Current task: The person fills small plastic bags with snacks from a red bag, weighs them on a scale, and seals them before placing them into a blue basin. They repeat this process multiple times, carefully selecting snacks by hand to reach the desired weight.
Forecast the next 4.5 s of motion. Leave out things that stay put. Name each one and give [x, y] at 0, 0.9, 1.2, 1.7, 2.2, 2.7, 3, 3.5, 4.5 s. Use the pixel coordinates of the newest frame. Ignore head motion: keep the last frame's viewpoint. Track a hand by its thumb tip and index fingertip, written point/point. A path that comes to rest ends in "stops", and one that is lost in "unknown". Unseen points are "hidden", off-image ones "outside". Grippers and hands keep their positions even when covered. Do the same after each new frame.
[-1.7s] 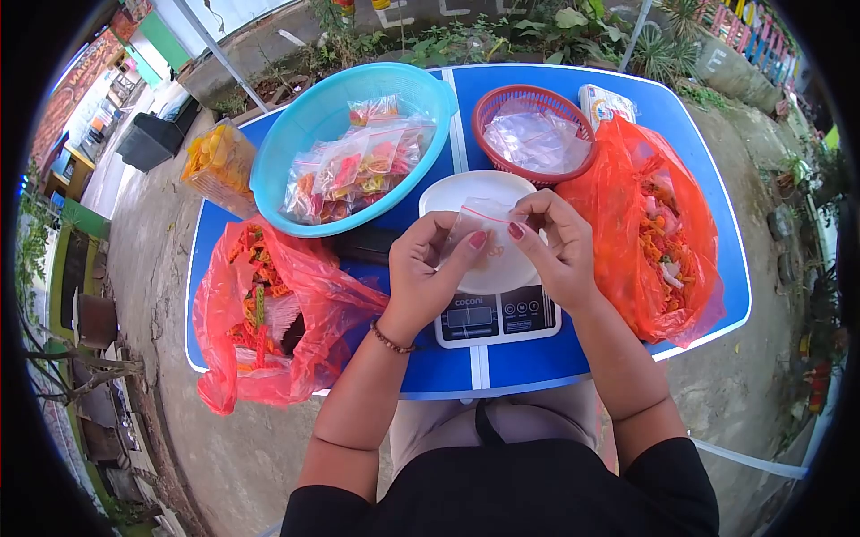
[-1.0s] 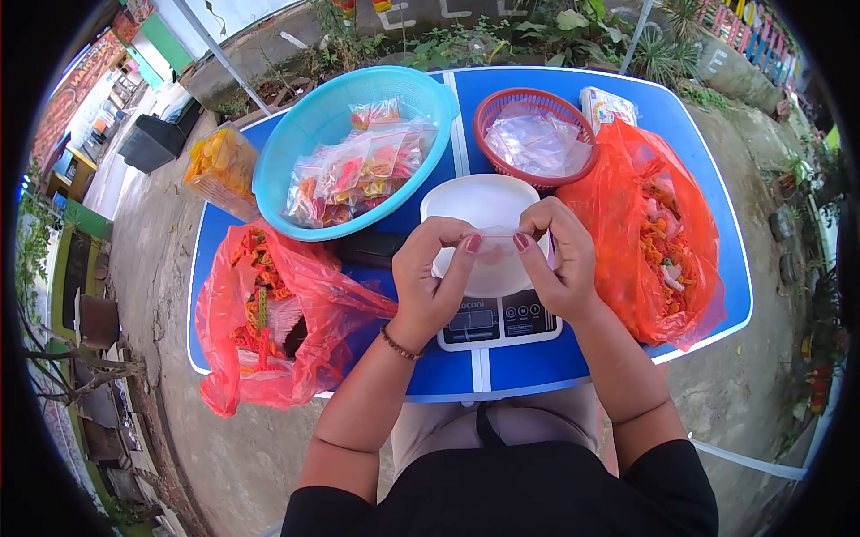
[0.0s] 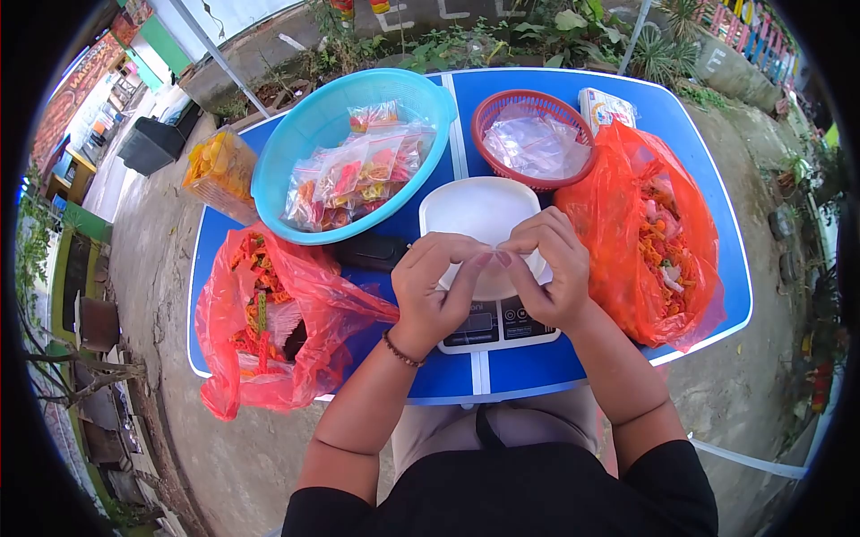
small clear zip bag of snacks: [494, 273] [492, 205] [435, 180] [332, 183] [327, 177] stops
left hand: [482, 256]/[482, 254] [448, 230]/[452, 221] [400, 228]/[399, 192] [348, 203]/[304, 182] [365, 204]/[337, 176] [542, 286]/[564, 259] [637, 288]/[656, 277] [581, 286]/[588, 249] [582, 265]/[590, 252]
right hand: [503, 257]/[515, 257] [507, 233]/[518, 213] [461, 232]/[446, 199] [325, 215]/[337, 175] [348, 211]/[355, 163] [609, 273]/[612, 239] [637, 301]/[636, 283] [656, 296]/[653, 276] [645, 278]/[640, 261]

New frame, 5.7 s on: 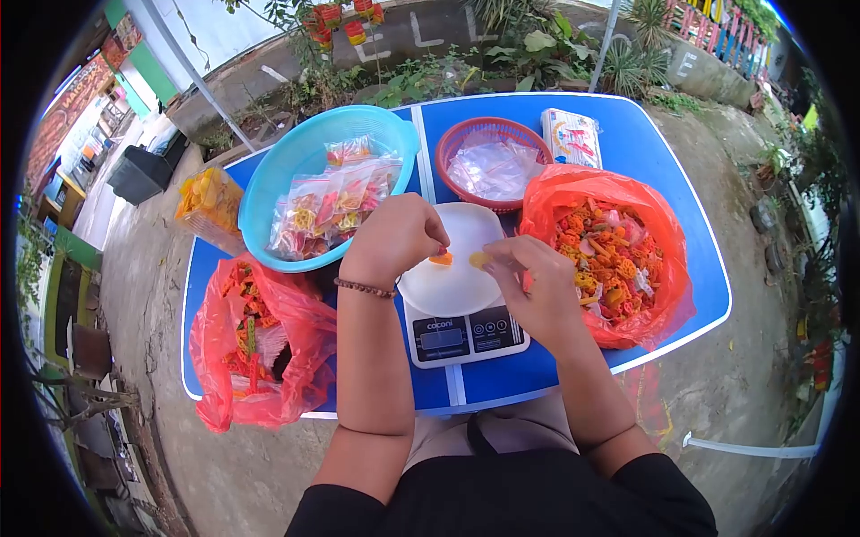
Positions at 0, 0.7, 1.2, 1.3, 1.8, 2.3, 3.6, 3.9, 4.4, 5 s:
small clear zip bag: hidden hidden hidden hidden hidden hidden [472, 181] [481, 184] [469, 248] [446, 273]
yellow wheel snack piece: [478, 259] [466, 276] stops
white wheel snack piece: hidden hidden hidden hidden hidden [485, 233] hidden hidden hidden [466, 241]
left hand: [435, 247]/[440, 244] [475, 255]/[476, 247] [569, 280]/[575, 274] [562, 281]/[568, 276] [557, 278]/[559, 272] [479, 241]/[484, 226] [452, 194]/[462, 161] [476, 180]/[476, 141] [454, 261]/[461, 249] [448, 276]/[452, 254]
right hand: [495, 264]/[491, 250] [518, 258]/[510, 239] [590, 289]/[583, 283] [585, 295]/[580, 288] [583, 284]/[588, 277] [503, 244]/[503, 234] [486, 183]/[477, 177] [499, 186]/[493, 178] [492, 254]/[485, 243] [467, 288]/[460, 279]

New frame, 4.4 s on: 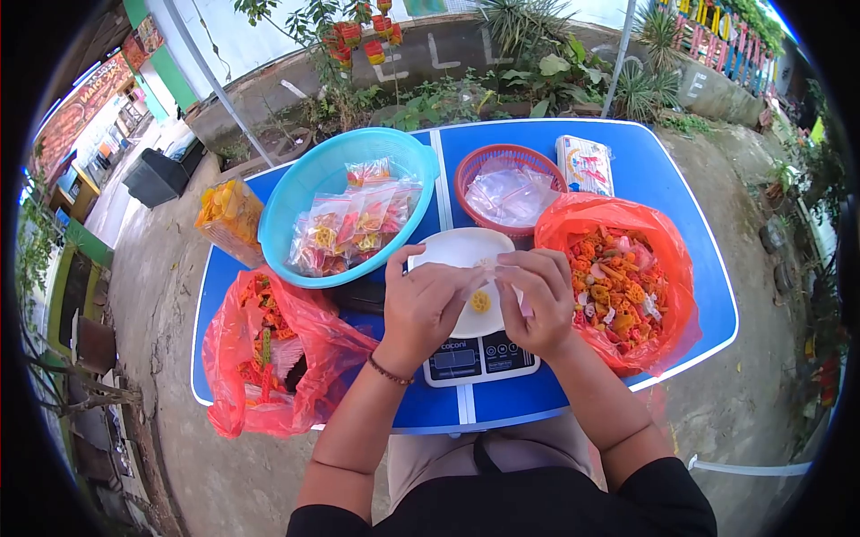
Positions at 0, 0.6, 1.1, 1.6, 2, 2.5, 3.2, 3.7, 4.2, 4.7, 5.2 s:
small clear zip bag: [485, 273] [462, 295] [470, 303] [471, 308] [436, 281] [455, 283] [441, 292] [461, 283] [470, 288] [456, 293] [464, 289]
orange lattice snack piece: [462, 277] [462, 277] [462, 277] [462, 277] [462, 277] [462, 277] [481, 270] [495, 266] [465, 292] [445, 307] [452, 307]
yellow wheel snack piece: [480, 302] [480, 302] [480, 302] [480, 302] [480, 302] [492, 275] [428, 311] hidden hidden hidden hidden
left hand: [471, 285]/[477, 273] [464, 298]/[468, 278] [479, 332]/[481, 273] [482, 318]/[478, 276] [455, 284]/[435, 251] [467, 293]/[447, 249] [467, 298]/[438, 245] [477, 299]/[454, 250] [480, 302]/[467, 256] [478, 300]/[453, 252] [483, 302]/[466, 255]
right hand: [508, 278]/[502, 268] [482, 311]/[476, 301] [485, 329]/[494, 317] [476, 327]/[477, 302] [489, 302]/[489, 276] [490, 290]/[500, 279] [479, 297]/[470, 279] [499, 277]/[497, 261] [493, 287]/[488, 278] [495, 291]/[484, 275] [511, 270]/[510, 252]

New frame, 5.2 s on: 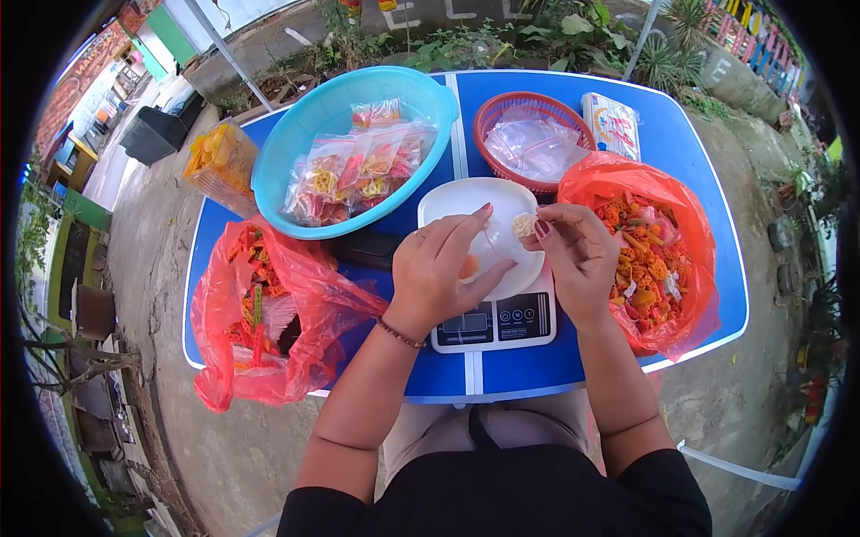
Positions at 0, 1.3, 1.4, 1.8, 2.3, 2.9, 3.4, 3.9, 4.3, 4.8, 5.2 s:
small clear zip bag: [484, 247] [488, 236] [492, 238] [488, 239] [479, 241] [481, 231] [486, 238] [489, 240] [494, 251] [497, 259] [505, 272]
orange lattice snack piece: [468, 266] [500, 241] [504, 244] [507, 248] [497, 248] [496, 243] [500, 249] [502, 246] [509, 257] [504, 268] [514, 279]
yellow wheel snack piece: hidden [495, 264] [499, 265] hidden hidden hidden [487, 274] [488, 268] [495, 282] [484, 280] [496, 298]
white wheel snack piece: [524, 226] [477, 238] [480, 239] hidden hidden hidden hidden hidden [480, 257] [480, 264] [487, 280]
left hand: [502, 263]/[489, 208] [491, 251]/[484, 226] [486, 249]/[483, 229] [484, 246]/[483, 229] [476, 244]/[469, 227] [472, 231]/[470, 212] [481, 242]/[472, 226] [489, 251]/[482, 226] [498, 263]/[494, 231] [484, 241]/[486, 237] [487, 248]/[486, 244]
right hand: [538, 230]/[539, 209] [513, 252]/[518, 237] [516, 251]/[522, 236] [498, 266]/[509, 250] [500, 261]/[506, 245] [501, 259]/[505, 250] [502, 259]/[507, 255] [509, 256]/[509, 245] [522, 246]/[520, 245] [525, 247]/[522, 239] [529, 248]/[528, 245]

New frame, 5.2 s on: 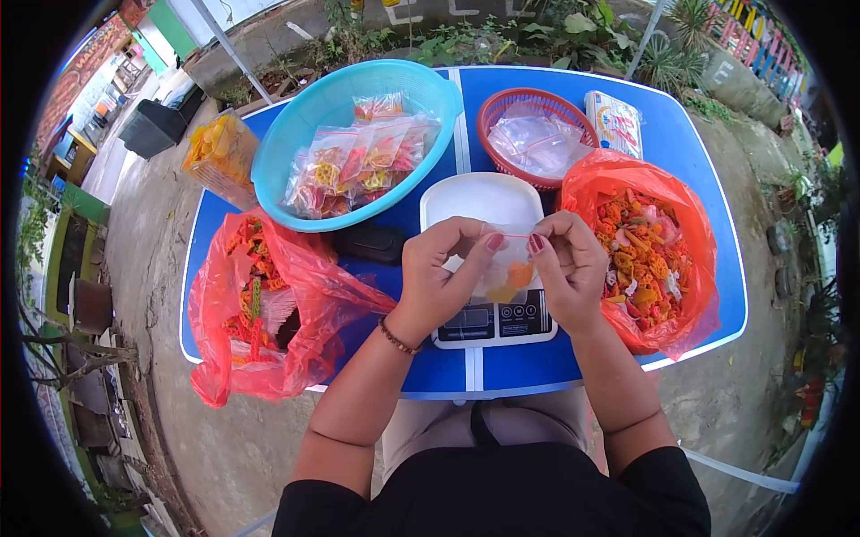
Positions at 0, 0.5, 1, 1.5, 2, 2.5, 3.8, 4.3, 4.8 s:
small clear zip bag: [509, 267] [507, 273] [510, 275] [508, 269] [510, 254] [515, 204] [366, 153] stops
orange lattice snack piece: [519, 274] [518, 281] [518, 284] [517, 277] [516, 270] [515, 225] [373, 147] stops
yellow wheel snack piece: [500, 293] [497, 296] [497, 292] [497, 288] [498, 283] hidden [359, 168] stops
white wheel snack piece: [490, 275] hidden hidden hidden hidden [490, 226] hidden hidden hidden
left hand: [491, 242]/[490, 238] [497, 250]/[496, 249] [501, 255]/[499, 255] [503, 256]/[498, 255] [494, 249]/[491, 237] [484, 240]/[483, 213] [473, 232]/[480, 193] [609, 310]/[627, 292] [602, 278]/[611, 264]
right hand: [533, 244]/[532, 240] [528, 255]/[530, 249] [524, 260]/[528, 253] [519, 260]/[525, 255] [536, 238]/[538, 246] [513, 250]/[523, 226] [499, 232]/[489, 200] [667, 290]/[669, 267] [635, 304]/[632, 284]

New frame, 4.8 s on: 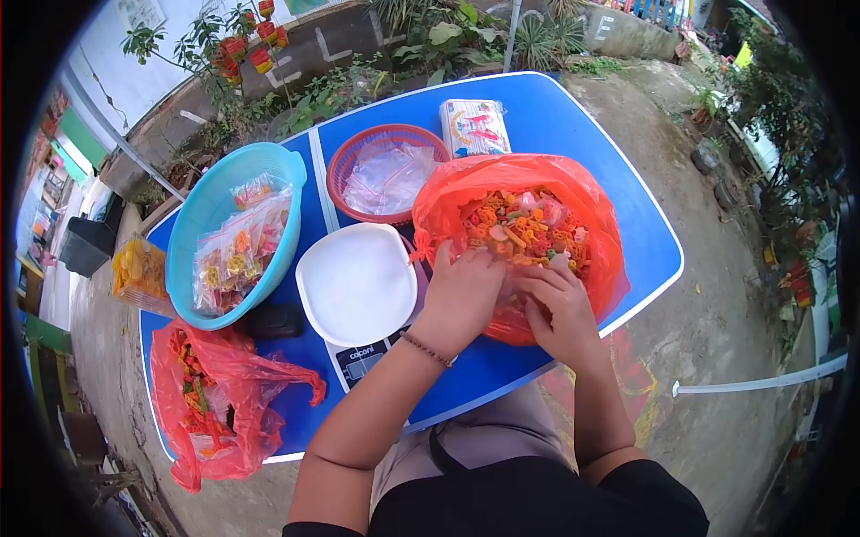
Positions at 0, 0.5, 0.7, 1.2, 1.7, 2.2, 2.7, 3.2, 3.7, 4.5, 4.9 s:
orange wheel snack piece: hidden hidden hidden hidden hidden [564, 282] [552, 273] [468, 278] [373, 284] [375, 276] [375, 276]
left hand: [488, 285]/[495, 268] [487, 279]/[487, 272] [493, 283]/[488, 271] [508, 289]/[498, 272] [511, 288]/[504, 276] [505, 281]/[512, 264] [503, 292]/[504, 286] [451, 275]/[454, 265] [334, 281]/[339, 270] [473, 265]/[474, 253] [507, 318]/[506, 301]
right hand: [530, 300]/[518, 282] [571, 276]/[561, 262] [558, 256]/[549, 238] [543, 277]/[540, 260] [533, 288]/[526, 275] [544, 283]/[539, 275] [546, 284]/[544, 256] [518, 287]/[520, 258] [382, 291]/[373, 279] [510, 257]/[503, 245] [550, 322]/[554, 292]

